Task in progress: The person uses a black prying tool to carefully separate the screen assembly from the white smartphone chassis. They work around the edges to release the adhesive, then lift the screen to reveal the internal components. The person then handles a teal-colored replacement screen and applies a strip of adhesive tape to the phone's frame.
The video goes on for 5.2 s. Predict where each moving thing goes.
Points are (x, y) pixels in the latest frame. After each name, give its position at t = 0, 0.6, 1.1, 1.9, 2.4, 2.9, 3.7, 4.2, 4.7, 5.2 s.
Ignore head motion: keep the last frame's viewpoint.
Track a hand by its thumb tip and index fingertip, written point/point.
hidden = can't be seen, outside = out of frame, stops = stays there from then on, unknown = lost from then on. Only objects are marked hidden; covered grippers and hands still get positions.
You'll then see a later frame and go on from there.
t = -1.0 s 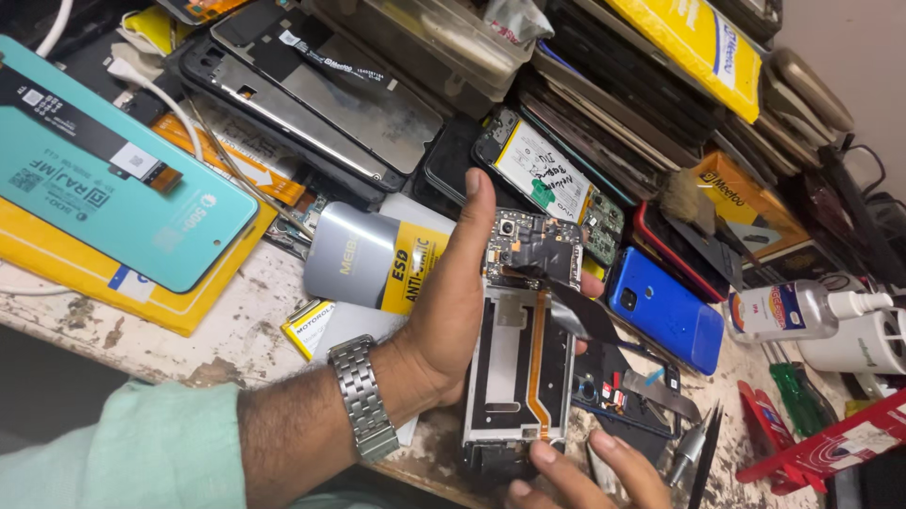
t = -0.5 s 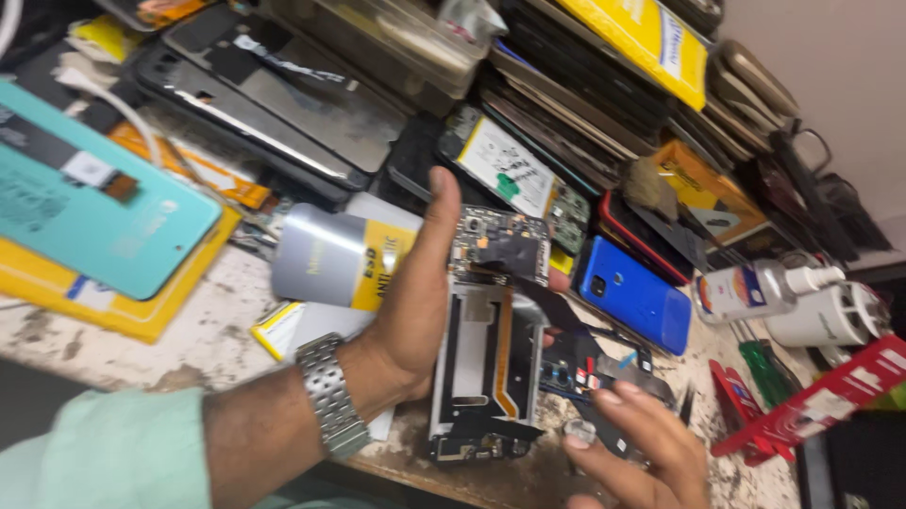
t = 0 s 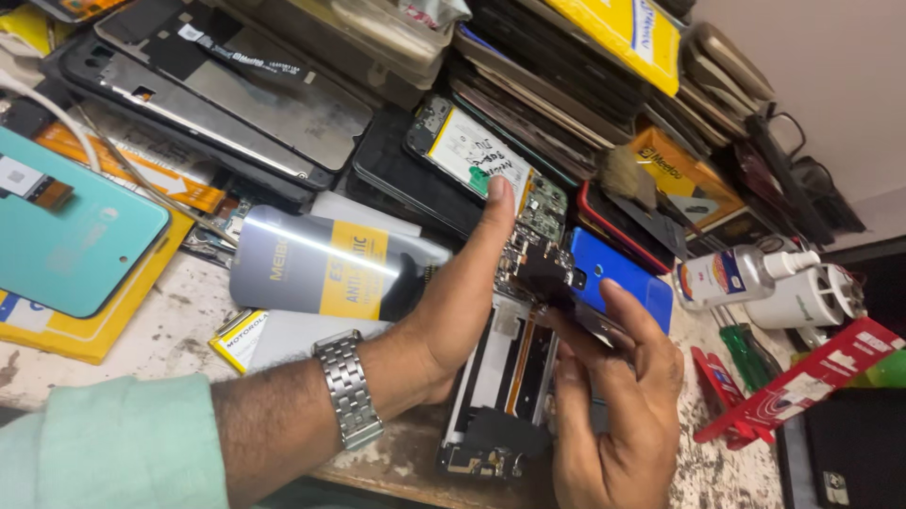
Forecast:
opened white smartphone chassis: (512, 351) (510, 359) (508, 343) (576, 333) (536, 300) (514, 296) (574, 257) (568, 271) (559, 288) (529, 343)
yellow and white glue tube with blue tip: hidden hidden hidden hidden hidden hidden outside outside outside (753, 288)
left hand: (493, 183)/(525, 202) (502, 196)/(538, 217) (489, 179)/(577, 269) (602, 265)/(561, 208) (539, 175)/(606, 254) (498, 172)/(577, 232) (548, 192)/(595, 227) (533, 178)/(587, 224) (526, 198)/(586, 252) (515, 216)/(602, 296)
right hand: (572, 373)/(562, 333) (568, 398)/(561, 362) (507, 469)/(502, 463) (569, 430)/(565, 386) (510, 444)/(539, 407) (598, 446)/(592, 424) outside outside outside (790, 325)/(812, 311)

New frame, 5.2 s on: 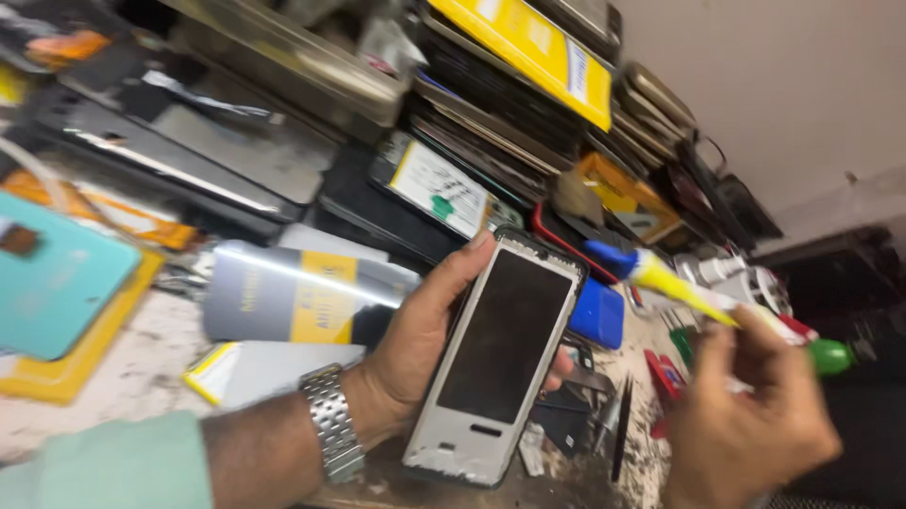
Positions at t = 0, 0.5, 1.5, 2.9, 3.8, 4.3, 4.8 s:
opened white smartphone chassis: (495, 356) (484, 369) (494, 387) stops
yellow and white glue tube with blue tip: (689, 294) (625, 323) (647, 354) (616, 364) (613, 360) (612, 359) (606, 356)
left hand: (477, 238)/(560, 308) (474, 243)/(552, 316) (489, 268)/(566, 342) (477, 275)/(543, 318) (481, 271)/(549, 304) (479, 271)/(547, 310) (481, 274)/(544, 312)
right hand: (724, 326)/(741, 312) (667, 357)/(673, 340) (656, 328)/(608, 326) (621, 349)/(594, 329) (614, 342)/(591, 323) stops

